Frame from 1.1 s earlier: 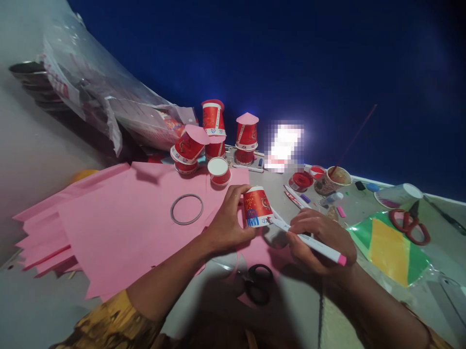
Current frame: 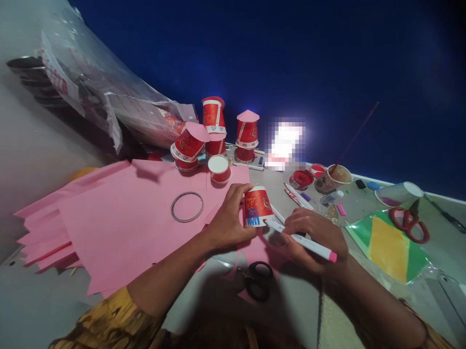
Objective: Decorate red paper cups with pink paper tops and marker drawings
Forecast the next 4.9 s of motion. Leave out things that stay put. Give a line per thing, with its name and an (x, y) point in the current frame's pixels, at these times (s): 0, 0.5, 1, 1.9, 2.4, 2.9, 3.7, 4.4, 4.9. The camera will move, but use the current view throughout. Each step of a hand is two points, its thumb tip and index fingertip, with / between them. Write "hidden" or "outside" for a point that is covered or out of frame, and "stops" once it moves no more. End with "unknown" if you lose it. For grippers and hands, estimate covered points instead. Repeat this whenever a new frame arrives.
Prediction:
white marker with pink end: (301, 239) (323, 210) (308, 219) (321, 233) (306, 234) (304, 234) (312, 231) stops
left hand: (258, 226)/(259, 190) (259, 223)/(255, 186) (259, 225)/(254, 183) (262, 225)/(254, 185) (257, 230)/(260, 191) (260, 231)/(262, 190) (261, 230)/(261, 190) (268, 226)/(257, 188) (267, 223)/(251, 187)
right hand: (286, 233)/(284, 241) (305, 206)/(302, 202) (283, 215)/(289, 205) (299, 228)/(294, 223) (292, 230)/(291, 230) (291, 231)/(290, 232) (296, 230)/(296, 229) stops

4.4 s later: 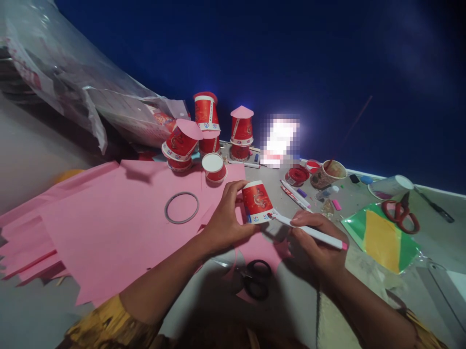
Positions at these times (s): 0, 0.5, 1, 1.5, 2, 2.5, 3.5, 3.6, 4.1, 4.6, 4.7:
left hand: (265, 224)/(253, 186) (265, 222)/(247, 185) (264, 221)/(245, 186) (262, 220)/(245, 186) (263, 220)/(246, 186) (263, 220)/(246, 185) (251, 219)/(248, 182) (252, 219)/(249, 182) (254, 220)/(250, 183) stops

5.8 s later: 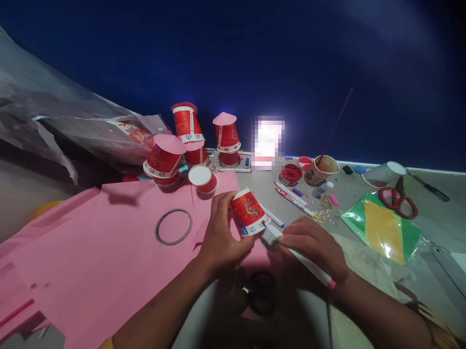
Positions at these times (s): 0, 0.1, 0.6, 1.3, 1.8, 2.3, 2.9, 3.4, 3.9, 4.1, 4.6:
white marker with pink end: (299, 255) (300, 256) (295, 255) (301, 254) (307, 248) (307, 226) (303, 215) (312, 217) (307, 217) (308, 218) (304, 228)
left hand: (251, 228)/(240, 194) (251, 229)/(241, 194) (250, 228)/(239, 193) (246, 228)/(239, 193) (250, 229)/(241, 193) (246, 230)/(242, 193) (244, 231)/(243, 192) (246, 235)/(243, 192) (246, 236)/(242, 191) (247, 236)/(244, 192) (245, 239)/(249, 195)
right hand: (283, 247)/(276, 243) (283, 247)/(276, 243) (282, 247)/(274, 243) (284, 249)/(277, 244) (286, 240)/(283, 241) (287, 227)/(285, 222) (296, 212)/(293, 216) (304, 211)/(300, 214) (303, 214)/(297, 216) (301, 217)/(297, 219) (289, 228)/(292, 231)

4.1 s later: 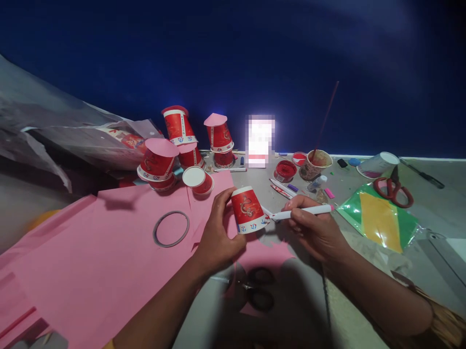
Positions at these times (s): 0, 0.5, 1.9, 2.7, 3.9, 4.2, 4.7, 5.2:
red paper cup with white rim and blue drawing: (248, 209) (246, 215) (248, 218) (249, 218) (250, 215) (249, 218) stops
white marker with pink end: (300, 212) (296, 222) (291, 224) (290, 224) (292, 218) (292, 222) (288, 227) (285, 227)
left hand: (243, 234)/(238, 191) (241, 237)/(242, 194) (245, 240)/(246, 197) (246, 238)/(246, 197) (242, 238)/(245, 194) (245, 239)/(246, 196) (246, 241)/(248, 197) (248, 242)/(249, 198)
right hand: (292, 211)/(290, 214) (281, 223)/(286, 227) (273, 224)/(281, 231) (273, 223)/(282, 231) (282, 216)/(288, 222) (278, 221)/(282, 225) (271, 228)/(277, 233) (269, 228)/(276, 233)

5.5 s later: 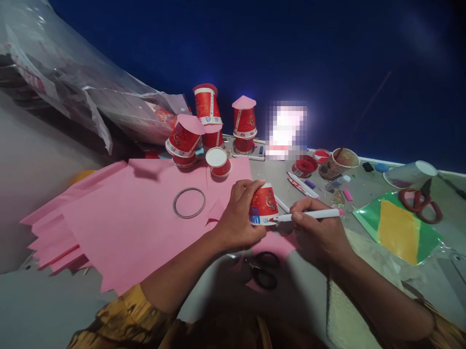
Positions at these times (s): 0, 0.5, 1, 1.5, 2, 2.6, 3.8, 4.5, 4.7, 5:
white marker with pink end: (306, 215) (306, 220) (303, 222) (314, 214) (304, 223) (306, 221) (316, 208) (309, 213) (309, 213) (314, 212)
right hand: (290, 213)/(294, 220) (286, 217)/(291, 222) (283, 219)/(290, 225) (295, 211)/(298, 218) (285, 221)/(289, 226) (288, 223)/(291, 222) (309, 201)/(308, 208) (295, 211)/(296, 217) (294, 211)/(296, 217) (298, 210)/(300, 215)

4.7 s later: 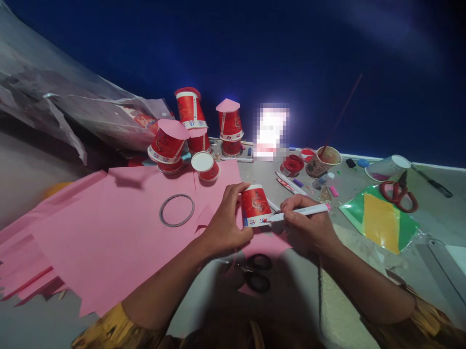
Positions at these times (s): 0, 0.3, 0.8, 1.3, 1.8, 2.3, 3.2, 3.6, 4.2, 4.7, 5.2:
white marker with pink end: (296, 213) (300, 211) (306, 197) (289, 198) (291, 204) (294, 237) (295, 233) (295, 222) stops
left hand: (247, 229)/(252, 187) (247, 228)/(252, 187) (250, 227)/(251, 185) (253, 233)/(256, 187) (256, 231)/(257, 186) (250, 229)/(253, 187) (250, 230)/(254, 188) (252, 232)/(256, 189) (252, 235)/(258, 191) stops
right hand: (282, 212)/(284, 217) (285, 211)/(288, 215) (303, 189)/(295, 192) (277, 237)/(278, 184) (271, 242)/(276, 190) (280, 233)/(270, 235) (281, 231)/(273, 233) (284, 221)/(281, 222) (281, 228)/(280, 230) (284, 226)/(283, 224) (282, 227)/(282, 226)

